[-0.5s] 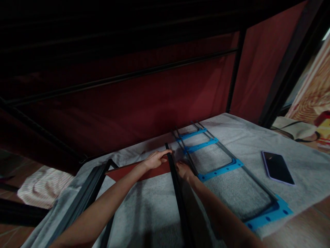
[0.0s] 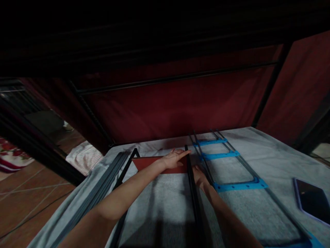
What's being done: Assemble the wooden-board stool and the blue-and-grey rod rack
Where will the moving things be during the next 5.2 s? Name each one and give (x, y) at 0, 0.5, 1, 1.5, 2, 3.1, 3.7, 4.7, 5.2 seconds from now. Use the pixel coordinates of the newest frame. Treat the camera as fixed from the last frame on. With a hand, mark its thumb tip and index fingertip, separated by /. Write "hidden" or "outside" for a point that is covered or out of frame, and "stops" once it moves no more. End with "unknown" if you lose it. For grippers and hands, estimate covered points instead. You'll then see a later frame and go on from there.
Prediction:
wooden two-tier stool with black metal frame: (157, 200) (160, 198) (148, 205) (85, 223) (91, 244) (87, 245) outside (108, 238) (108, 240)
left hand: (181, 164)/(189, 152) (132, 155)/(134, 161) (122, 150)/(119, 157) outside/(8, 162) outside/(25, 219) outside/(6, 231) outside outside outside
right hand: (192, 172)/(189, 172) (186, 152)/(186, 156) (186, 147)/(186, 151) (197, 119)/(179, 136) (217, 190)/(191, 188) (207, 216)/(204, 198) (198, 222)/(195, 201) (218, 207)/(213, 197) (217, 205)/(214, 197)

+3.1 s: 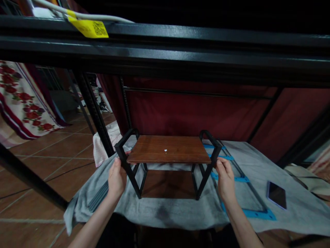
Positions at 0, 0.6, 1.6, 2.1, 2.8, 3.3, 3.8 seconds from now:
wooden two-tier stool with black metal frame: (168, 164) (166, 164) (175, 164) (173, 166) stops
left hand: (119, 158)/(128, 154) (118, 159)/(120, 156) (129, 158)/(132, 160) (128, 160)/(130, 161) (129, 161)/(129, 161) (125, 160)/(128, 158) (139, 141)/(137, 136)
right hand: (219, 163)/(216, 160) (217, 161)/(213, 158) (223, 162)/(220, 162) (222, 163)/(219, 163) (222, 163)/(219, 167) (222, 162)/(218, 163) (221, 161)/(215, 154)

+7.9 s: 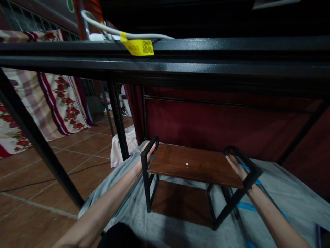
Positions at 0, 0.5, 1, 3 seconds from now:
left hand: (155, 145)/(157, 144) (156, 145)/(157, 143) (155, 143)/(155, 144) (148, 203)/(146, 210)

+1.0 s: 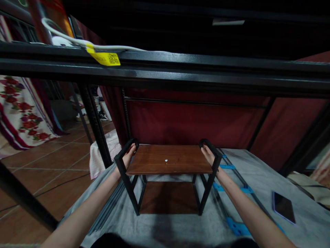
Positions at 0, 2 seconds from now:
wooden two-tier stool with black metal frame: (168, 175) (177, 175)
left hand: (138, 145)/(138, 146) (136, 207)/(134, 214)
right hand: (201, 148)/(199, 147) (203, 208)/(201, 205)

